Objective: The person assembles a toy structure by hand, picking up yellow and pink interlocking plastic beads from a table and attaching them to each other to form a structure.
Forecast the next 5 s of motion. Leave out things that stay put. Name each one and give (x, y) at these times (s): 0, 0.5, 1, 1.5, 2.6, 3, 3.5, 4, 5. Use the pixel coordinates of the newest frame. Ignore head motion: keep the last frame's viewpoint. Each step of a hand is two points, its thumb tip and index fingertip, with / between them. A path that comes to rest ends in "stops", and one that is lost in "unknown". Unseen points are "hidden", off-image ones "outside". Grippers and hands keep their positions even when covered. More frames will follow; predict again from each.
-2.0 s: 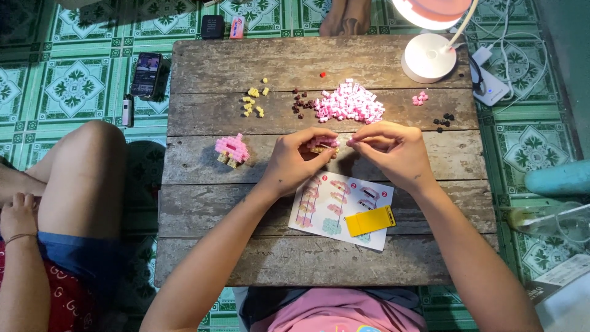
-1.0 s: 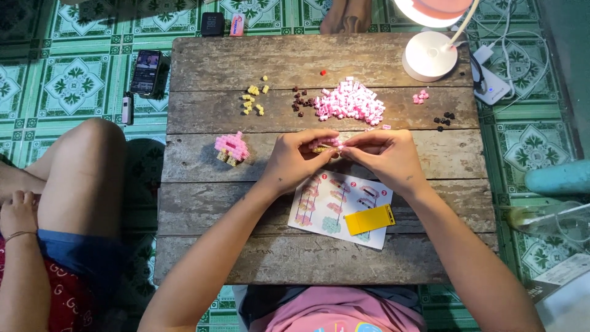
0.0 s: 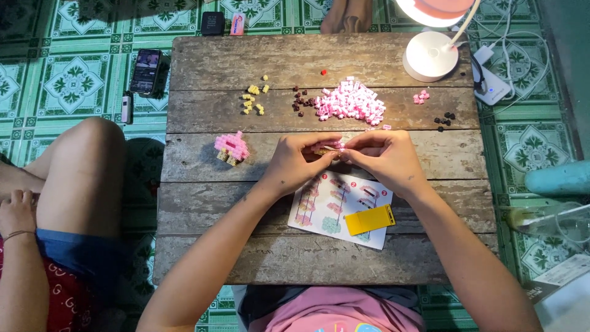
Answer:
pink and yellow block figure: (231, 148) (231, 148) (231, 148) (231, 148) (231, 148) (231, 148) (231, 148) (232, 143) (326, 148)
left hand: (332, 157)/(339, 139) (331, 158)/(337, 136) (331, 159)/(338, 136) (331, 159)/(337, 137) (330, 157)/(339, 140) (329, 152)/(332, 139) (309, 146)/(319, 137) (238, 151)/(246, 133) (317, 153)/(319, 130)

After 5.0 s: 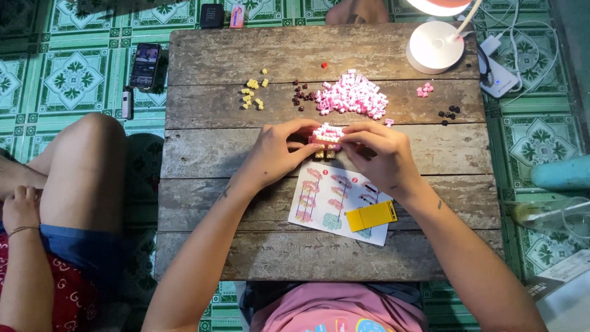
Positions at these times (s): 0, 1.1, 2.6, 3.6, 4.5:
right hand: (346, 142)/(342, 139) (344, 143)/(337, 139) (341, 147)/(340, 137) (345, 145)/(339, 127) (343, 140)/(340, 129)

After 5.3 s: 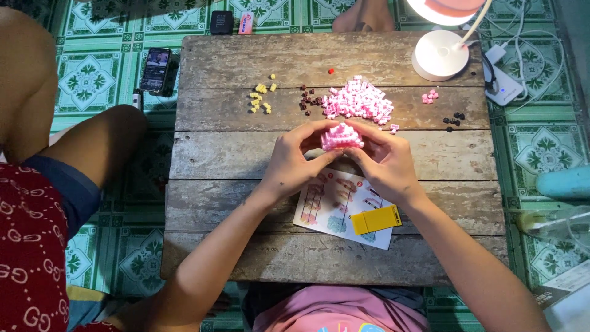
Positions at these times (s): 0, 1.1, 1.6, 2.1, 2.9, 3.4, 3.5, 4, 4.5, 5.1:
pink and yellow block figure: (342, 139) (343, 141) (336, 138) (340, 140) (340, 146) (313, 139) (305, 137) (267, 132) (251, 135) (251, 135)
printed instruction sheet: (346, 207) (346, 207) (346, 207) (346, 207) (346, 207) (346, 207) (346, 207) (346, 207) (346, 207) (360, 202)
left hand: (341, 154)/(339, 122) (341, 151)/(340, 129) (337, 145)/(335, 115) (341, 154)/(337, 121) (333, 145)/(333, 124) (316, 146)/(314, 126) (305, 147)/(302, 126) (265, 138)/(264, 126) (270, 132)/(279, 123) (353, 196)/(357, 188)
right hand: (340, 154)/(345, 120) (339, 152)/(344, 127) (352, 142)/(351, 118) (363, 135)/(352, 121) (376, 121)/(350, 130) (373, 135)/(371, 137) (374, 141)/(371, 142) (369, 182)/(362, 171) (366, 181)/(367, 174) (388, 142)/(382, 134)

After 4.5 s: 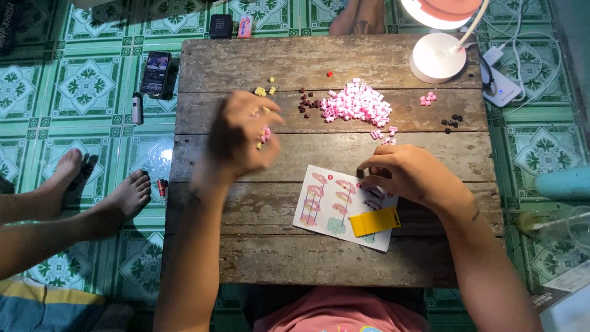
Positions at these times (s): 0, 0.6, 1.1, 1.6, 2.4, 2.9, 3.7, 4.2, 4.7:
printed instruction sheet: (346, 207) (360, 203) stops
left hand: (271, 134)/(280, 124) (354, 197)/(357, 189) (279, 127)/(278, 119) (318, 149)/(325, 140) (315, 154)/(320, 150) (318, 158)/(322, 152) stops
right hand: (367, 182)/(367, 175) (388, 143)/(382, 135) (380, 139)/(377, 135) (336, 150)/(333, 147) (378, 128)/(375, 125) (440, 114)/(427, 104) (420, 108)/(420, 101) (415, 108)/(416, 108) (417, 104)/(415, 108)

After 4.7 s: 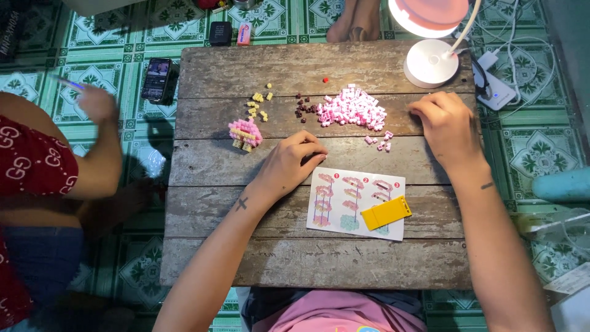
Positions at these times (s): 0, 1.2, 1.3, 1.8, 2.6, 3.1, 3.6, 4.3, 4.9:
right hand: (414, 105)/(413, 109) (345, 157)/(343, 150) (346, 157)/(345, 151) (344, 165)/(344, 159) (338, 164)/(339, 159) (338, 165)/(338, 159) (355, 149)/(348, 142) (355, 157)/(345, 151) (341, 163)/(341, 159)

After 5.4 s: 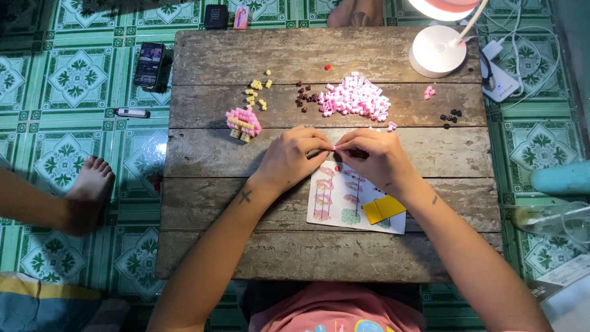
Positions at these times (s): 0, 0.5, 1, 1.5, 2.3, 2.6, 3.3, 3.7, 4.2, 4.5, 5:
small pink block piece: (334, 148) (334, 148) (327, 141) (322, 136) (329, 137) (332, 140) (331, 142) (327, 141) (329, 133) (330, 142) (334, 151)
left hand: (325, 152)/(329, 150) (325, 153)/(328, 150) (317, 146)/(326, 138) (317, 143)/(323, 133) (327, 146)/(327, 133) (328, 148)/(330, 134) (327, 151)/(330, 136) (324, 151)/(327, 136) (329, 140)/(331, 119) (326, 148)/(330, 138) (327, 154)/(330, 151)
right hand: (342, 153)/(341, 150) (347, 145)/(344, 139) (331, 111)/(334, 112) (335, 125)/(330, 119) (341, 144)/(339, 134) (335, 144)/(332, 133) (335, 147)/(332, 136) (334, 147)/(331, 137) (341, 120)/(336, 115) (341, 110)/(337, 101) (345, 106)/(341, 101)

